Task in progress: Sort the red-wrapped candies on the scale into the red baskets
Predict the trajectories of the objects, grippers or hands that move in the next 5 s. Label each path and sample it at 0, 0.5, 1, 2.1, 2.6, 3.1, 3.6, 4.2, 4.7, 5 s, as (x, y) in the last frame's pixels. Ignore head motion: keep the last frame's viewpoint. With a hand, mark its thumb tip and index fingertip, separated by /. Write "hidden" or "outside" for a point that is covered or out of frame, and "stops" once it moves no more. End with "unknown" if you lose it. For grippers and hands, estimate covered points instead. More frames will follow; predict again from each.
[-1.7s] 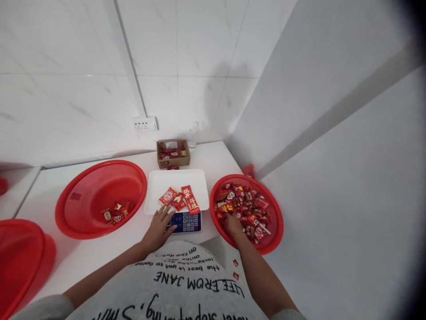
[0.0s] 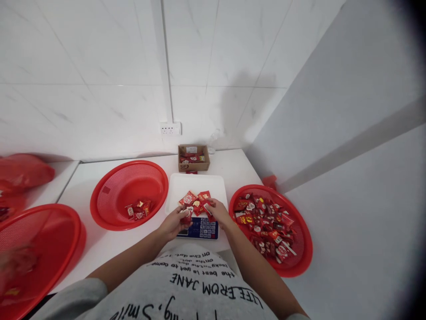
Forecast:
red and white candy packet: (188, 199) (188, 199) (188, 199) (188, 199) (186, 194) (187, 191) (184, 181) (185, 181) (192, 189) (196, 194)
dark red candy with white label: (198, 206) (201, 200) (203, 199) hidden hidden (198, 195) (196, 195) (191, 201) stops
small red candies with white heart labels: (188, 213) (190, 222) (206, 236) hidden hidden hidden hidden hidden hidden hidden
left hand: (190, 212)/(187, 207) (192, 222)/(192, 216) (206, 241)/(205, 232) (213, 218)/(214, 204) (206, 218)/(206, 205) (202, 211)/(204, 196) (197, 198)/(195, 183) (183, 185)/(186, 179) (204, 210)/(203, 192) (197, 212)/(205, 196)
right hand: (205, 204)/(205, 198) (206, 202)/(207, 194) (209, 230)/(208, 232) (240, 233)/(244, 222) (234, 233)/(235, 223) stops

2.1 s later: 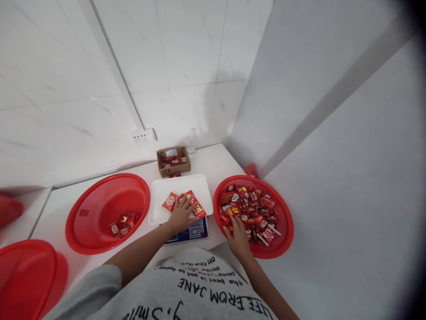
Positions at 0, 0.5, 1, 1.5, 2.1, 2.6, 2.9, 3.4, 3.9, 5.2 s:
red plastic basket: (17, 284) (17, 284) (17, 284) (17, 284) (17, 284) (17, 284) (17, 284) (17, 284) (17, 284) outside
long red snack packet with gold characters: (196, 205) (187, 204) (188, 205) (183, 208) (183, 208) (183, 208) (184, 208) (183, 200) (183, 207) (183, 207)
red and white candy packet: (171, 202) (168, 200) (170, 197) (166, 187) (168, 187) (176, 193) (180, 198) (182, 195) (174, 198) (174, 198)
dark red candy with white label: hidden hidden (181, 199) (180, 199) (176, 206) stops
left hand: (198, 218)/(198, 204) (191, 219)/(190, 207) (187, 214)/(188, 198) (180, 201)/(177, 187) (165, 191)/(168, 185) (188, 212)/(186, 195) (182, 215)/(188, 198) (180, 204)/(185, 195) (160, 207)/(156, 195) (81, 228)/(58, 219)
right hand: (226, 227)/(229, 215) (220, 228)/(221, 218) (220, 228)/(221, 218) (220, 229)/(223, 219) (220, 230)/(222, 220) stops

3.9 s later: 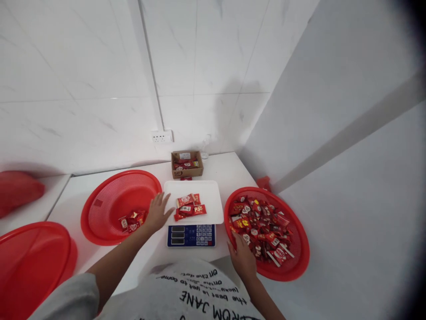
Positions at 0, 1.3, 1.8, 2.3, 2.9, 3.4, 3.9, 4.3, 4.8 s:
red plastic basket: (122, 207) (122, 207) (122, 207) (122, 207) (61, 280) (43, 258) stops
red plastic basket: (27, 273) (11, 247) (17, 242) (21, 238) (132, 187) stops
dark red candy with white label: (186, 210) (186, 210) (186, 210) (186, 210) (186, 210) (186, 210) (186, 210) (188, 207) (188, 201)
left hand: (172, 207)/(169, 195) (96, 217)/(77, 205) unknown

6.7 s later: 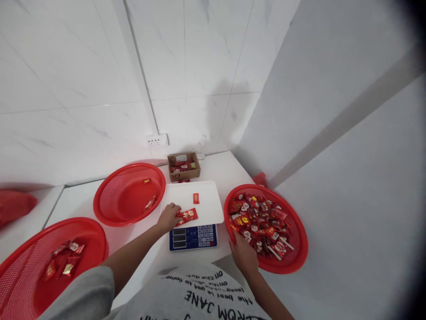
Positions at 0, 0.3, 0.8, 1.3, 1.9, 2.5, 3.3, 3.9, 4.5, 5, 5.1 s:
long red snack packet with gold characters: (186, 216) (184, 216) (189, 213) (195, 202) (184, 207) (145, 207) (151, 203) (147, 201) stops
left hand: (180, 218)/(182, 210) (179, 218)/(181, 213) (183, 213)/(187, 211) (204, 204)/(201, 195) (195, 202)/(191, 203) (150, 189)/(147, 194) (158, 190)/(158, 192) (192, 215)/(187, 203) (204, 223)/(198, 212) (218, 224)/(212, 212) (218, 225)/(212, 214)
right hand: (231, 238)/(233, 231) (231, 239)/(233, 230) (231, 239)/(232, 230) (232, 239)/(232, 229) (232, 239)/(233, 230) (231, 238)/(233, 230) (229, 236)/(234, 230) (237, 228)/(236, 220) (243, 220)/(244, 207) (244, 236)/(242, 222) (243, 235)/(240, 223)

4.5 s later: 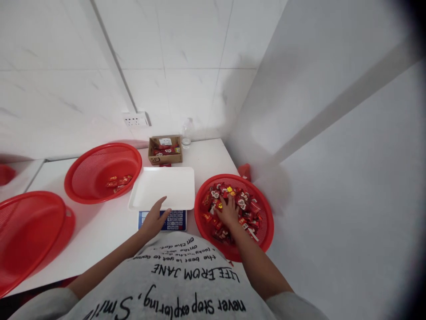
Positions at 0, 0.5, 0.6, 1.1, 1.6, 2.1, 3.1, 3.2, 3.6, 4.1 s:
square red candy packet: hidden hidden hidden (229, 207) (186, 199) (172, 196) stops
red and yellow candy: hidden hidden hidden (235, 211) (184, 207) (169, 202) hidden hidden hidden hidden
left hand: (168, 208)/(166, 197) (182, 211)/(181, 199) (182, 212)/(181, 200) (181, 219)/(184, 211) (187, 213)/(191, 208) (157, 197)/(155, 199) (151, 202)/(150, 193) (151, 202)/(150, 193) (152, 203)/(154, 198) (154, 205)/(157, 202)
right hand: (216, 209)/(220, 197) (213, 224)/(215, 210) (212, 223)/(212, 211) (229, 206)/(227, 205) (190, 203)/(189, 201) (174, 202)/(178, 198) unknown

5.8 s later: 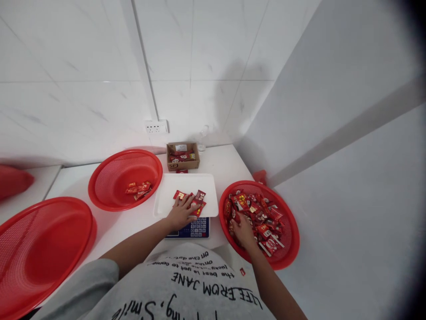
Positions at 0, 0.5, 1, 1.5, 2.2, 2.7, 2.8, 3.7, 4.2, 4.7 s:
red candy with gold square label: (180, 195) (179, 193) (179, 193) (179, 193) (179, 193) (179, 193) (179, 193) (183, 187) (183, 187) (186, 184)
dark red candy with gold pattern: hidden hidden hidden (244, 221) (190, 195) (188, 190) (188, 190) (193, 187) (193, 188) (195, 191)
left hand: (196, 218)/(201, 205) (195, 231)/(197, 218) (192, 239)/(194, 231) (192, 238)/(195, 234) (189, 239)/(192, 235) (186, 217)/(187, 204) (189, 210)/(188, 196) (199, 206)/(198, 191) (198, 196)/(185, 185) (195, 200)/(190, 186)
right hand: (233, 219)/(234, 211) (233, 231)/(232, 222) unknown

